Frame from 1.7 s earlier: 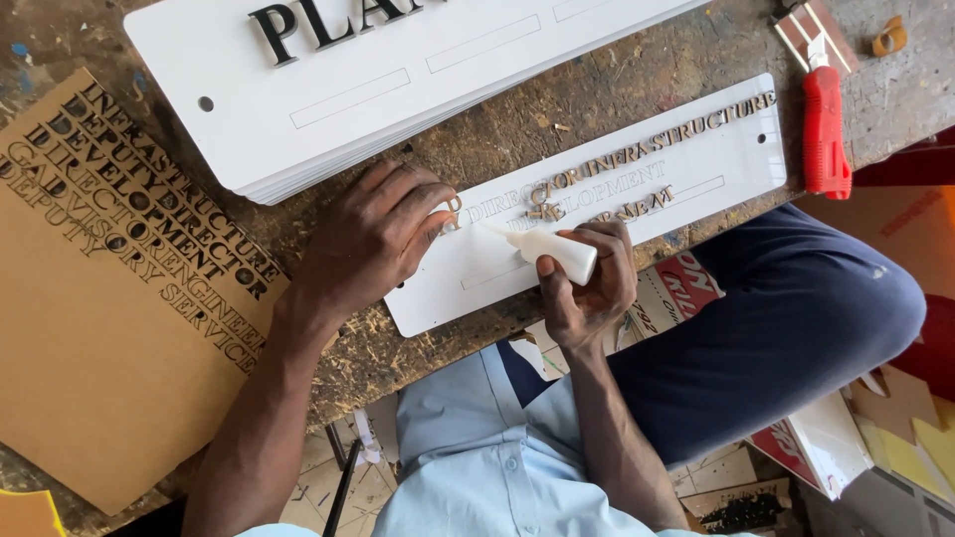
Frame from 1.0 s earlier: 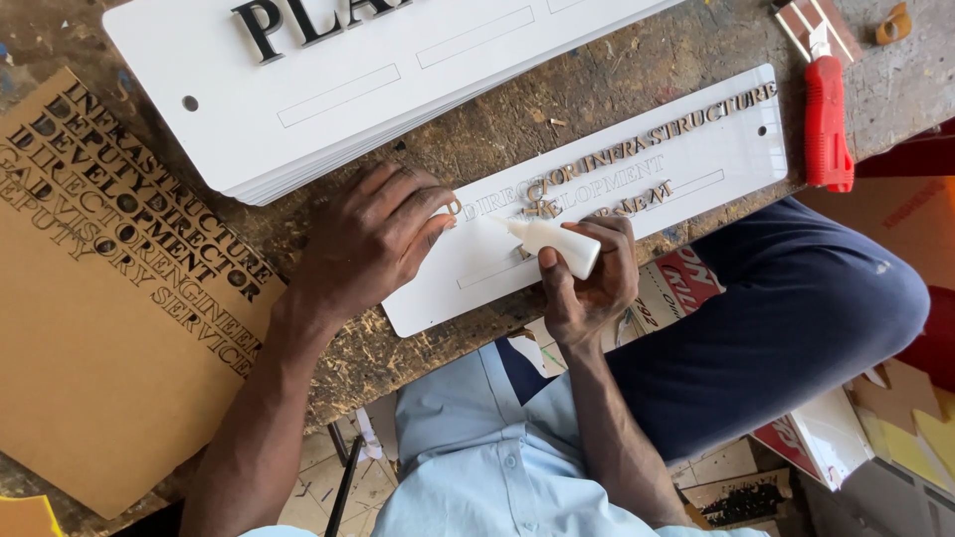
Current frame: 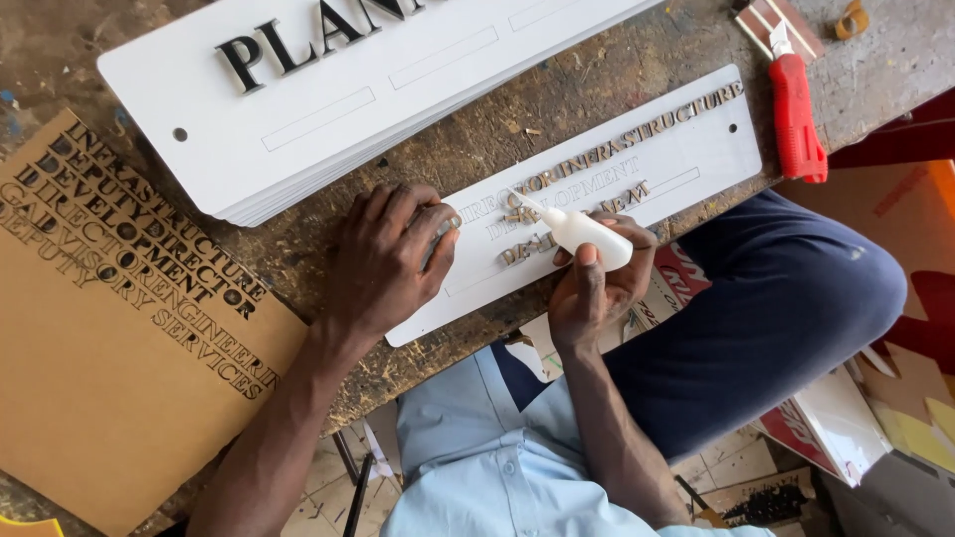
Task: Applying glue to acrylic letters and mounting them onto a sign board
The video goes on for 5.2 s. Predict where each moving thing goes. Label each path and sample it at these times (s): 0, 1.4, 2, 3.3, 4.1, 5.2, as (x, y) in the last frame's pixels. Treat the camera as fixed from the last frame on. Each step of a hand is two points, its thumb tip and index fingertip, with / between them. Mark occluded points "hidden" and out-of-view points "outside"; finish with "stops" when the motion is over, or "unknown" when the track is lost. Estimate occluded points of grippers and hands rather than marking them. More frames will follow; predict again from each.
white glue bottle: (588, 239) (586, 239) (592, 238) (592, 235) (623, 235) (578, 238)
left hand: (453, 226)/(449, 214) (447, 229)/(446, 216) (442, 235)/(448, 212) (507, 227)/(500, 217) (480, 245)/(480, 228) (431, 225)/(429, 213)
right hand: (587, 252)/(609, 229) (583, 254)/(607, 228) (592, 252)/(615, 226) (596, 252)/(614, 229) (631, 256)/(643, 220) (568, 247)/(602, 204)

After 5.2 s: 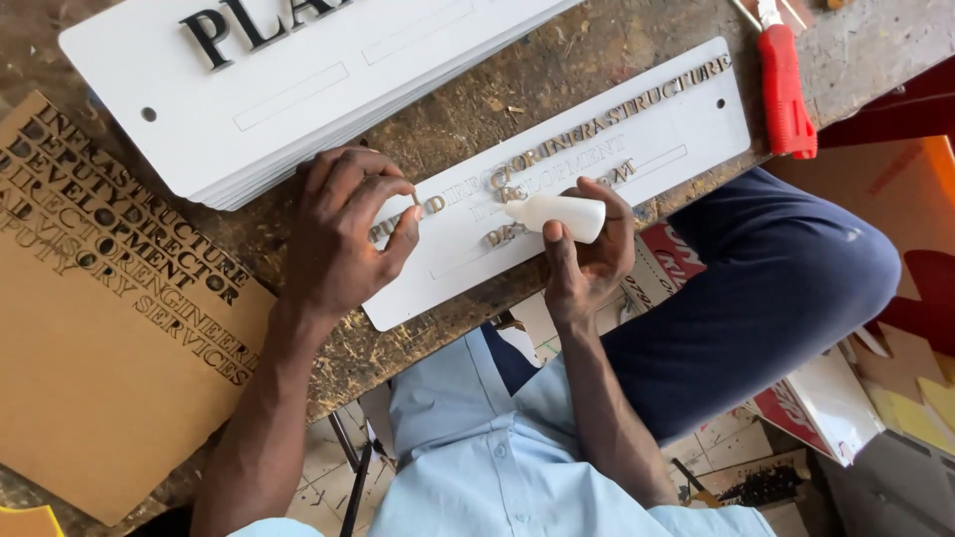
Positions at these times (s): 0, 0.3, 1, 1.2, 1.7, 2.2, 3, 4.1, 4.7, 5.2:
white glue bottle: (560, 216) (546, 214) (532, 215) (532, 214) (533, 214) (547, 214) (562, 132) (611, 190) (593, 192) (593, 190)
acrylic letter I: (415, 195) (415, 196) (415, 195) (415, 195) (421, 198) (438, 199) (445, 203) (449, 199) stops
left hand: (412, 206)/(409, 194) (410, 205)/(409, 194) (409, 205)/(412, 192) (409, 204)/(412, 191) (416, 207)/(419, 194) (425, 211)/(429, 199) (446, 207)/(439, 199) (447, 202)/(445, 191) stops
right hand: (548, 226)/(583, 182) (530, 222)/(571, 178) (518, 221)/(562, 175) (517, 221)/(563, 172) (519, 220)/(564, 172) (532, 221)/(575, 180) (559, 164)/(576, 103) (611, 215)/(651, 179) (577, 209)/(619, 180) (577, 208)/(617, 181)

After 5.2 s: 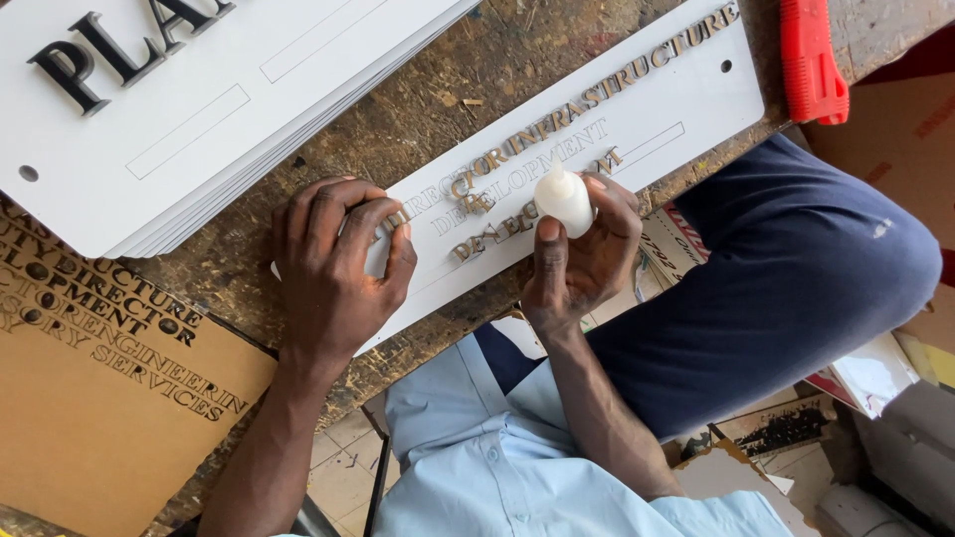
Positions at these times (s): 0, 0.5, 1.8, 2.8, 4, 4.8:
white glue bottle: (564, 201) (559, 200) (557, 198) (554, 191) (556, 190) (580, 214)
left hand: (398, 222)/(399, 208) (397, 220)/(399, 206) (399, 228)/(399, 206) (403, 235)/(392, 203) (465, 207)/(463, 191) (363, 218)/(352, 205)
right hand: (546, 225)/(593, 187) (547, 225)/(591, 186) (545, 226)/(591, 185) (545, 220)/(591, 174) (542, 214)/(587, 171) (553, 233)/(612, 184)

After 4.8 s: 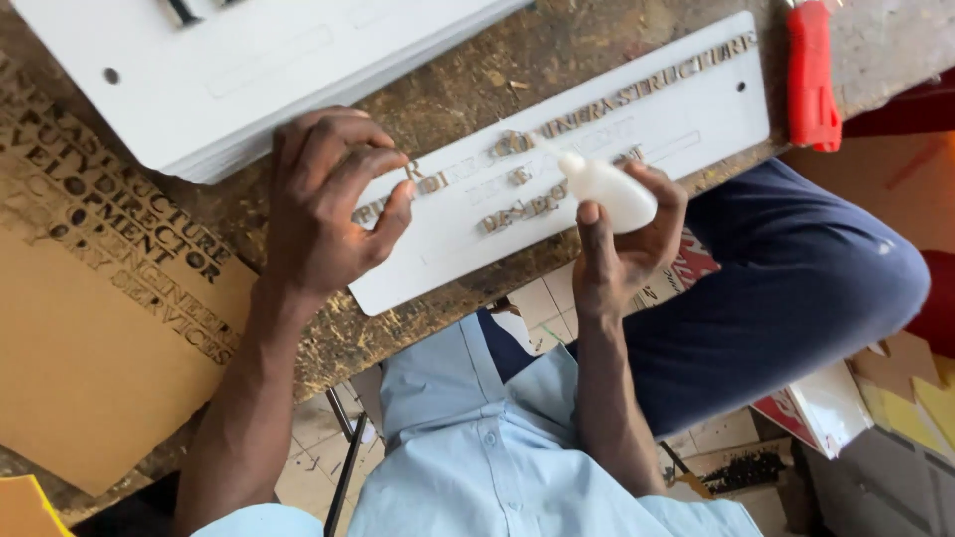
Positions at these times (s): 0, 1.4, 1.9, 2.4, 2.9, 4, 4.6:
white glue bottle: (610, 192) (535, 208) (541, 212) (546, 207) (551, 207) (576, 201) (581, 199)
acrylic letter R: (413, 169) (426, 172) (424, 172) (423, 171) (424, 170) (450, 172) (455, 173)
left hand: (408, 176)/(400, 162) (410, 183)/(416, 168) (411, 182)/(416, 169) (410, 180)/(414, 168) (412, 180)/(416, 169) (445, 179)/(444, 169) (444, 182)/(444, 171)
right hand: (585, 207)/(641, 169) (517, 218)/(547, 187) (525, 222)/(556, 183) (526, 221)/(560, 181) (532, 222)/(569, 181) (560, 216)/(602, 178) (568, 214)/(609, 178)

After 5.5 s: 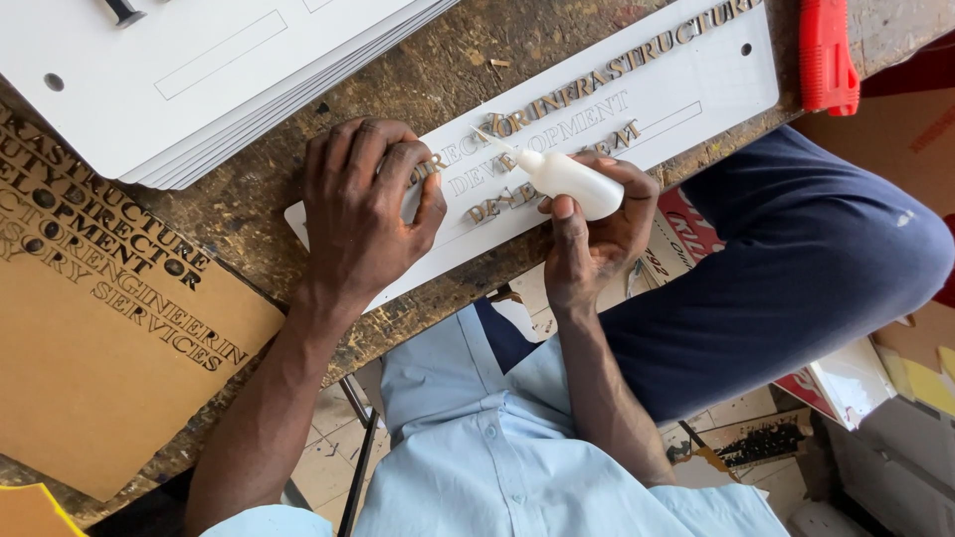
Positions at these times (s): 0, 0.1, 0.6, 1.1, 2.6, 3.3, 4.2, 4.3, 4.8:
white glue bottle: (576, 183) (577, 184) (575, 183) (575, 185) (573, 183) (578, 184) (595, 180) stops
left hand: (426, 176)/(425, 160) (427, 176)/(425, 159) (426, 177)/(426, 158) (427, 176)/(425, 159) (426, 177)/(426, 158) (429, 183)/(425, 157) (504, 165)/(491, 164) (492, 163)/(482, 159) (498, 155)/(496, 152)
right hand: (564, 202)/(605, 164) (565, 203)/(606, 165) (564, 202)/(606, 167) (564, 203)/(607, 166) (560, 202)/(602, 166) (567, 202)/(606, 167) (582, 195)/(628, 166) stops

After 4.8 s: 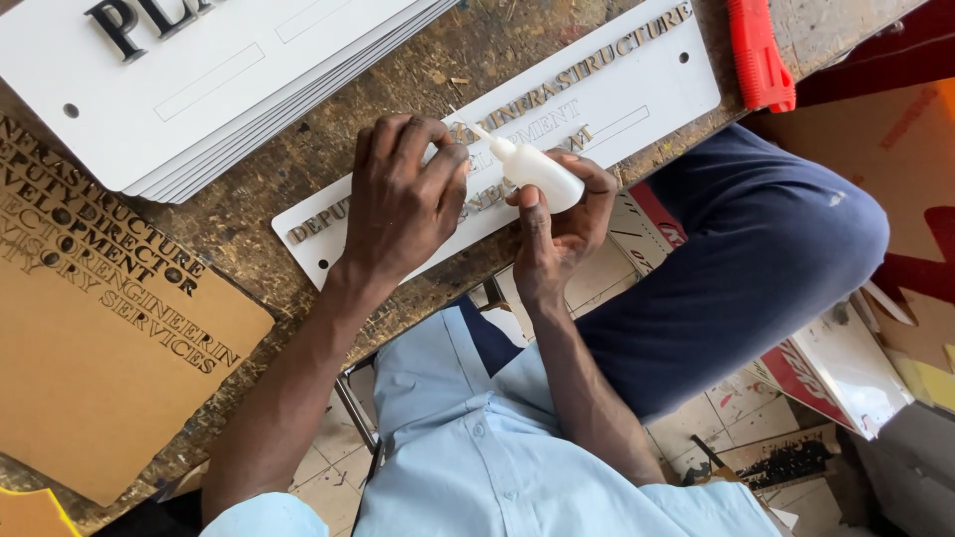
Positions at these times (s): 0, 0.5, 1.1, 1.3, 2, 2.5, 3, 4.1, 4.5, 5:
white glue bottle: (542, 176) (539, 175) (507, 192) (497, 192) (495, 194) (500, 194) (502, 191) (540, 184) stops
acrylic letter E: (468, 165) (465, 167) (378, 159) (375, 158) (373, 152) (373, 152) (375, 153) (420, 166) stops
left hand: (461, 161)/(460, 159) (463, 174)/(460, 160) (372, 169)/(366, 157) (368, 167)/(357, 154) (368, 161)/(358, 151) (368, 161)/(360, 153) (370, 163)/(360, 151) (419, 170)/(412, 161) (416, 170)/(410, 160) (414, 177)/(406, 160)
right hand: (528, 193)/(568, 162) (528, 193)/(567, 162) (491, 202)/(523, 171) (481, 206)/(508, 179) (481, 204)/(507, 178) (487, 206)/(512, 177) (487, 202)/(514, 174) (523, 199)/(560, 165) (531, 196)/(565, 165) (531, 197)/(564, 165)

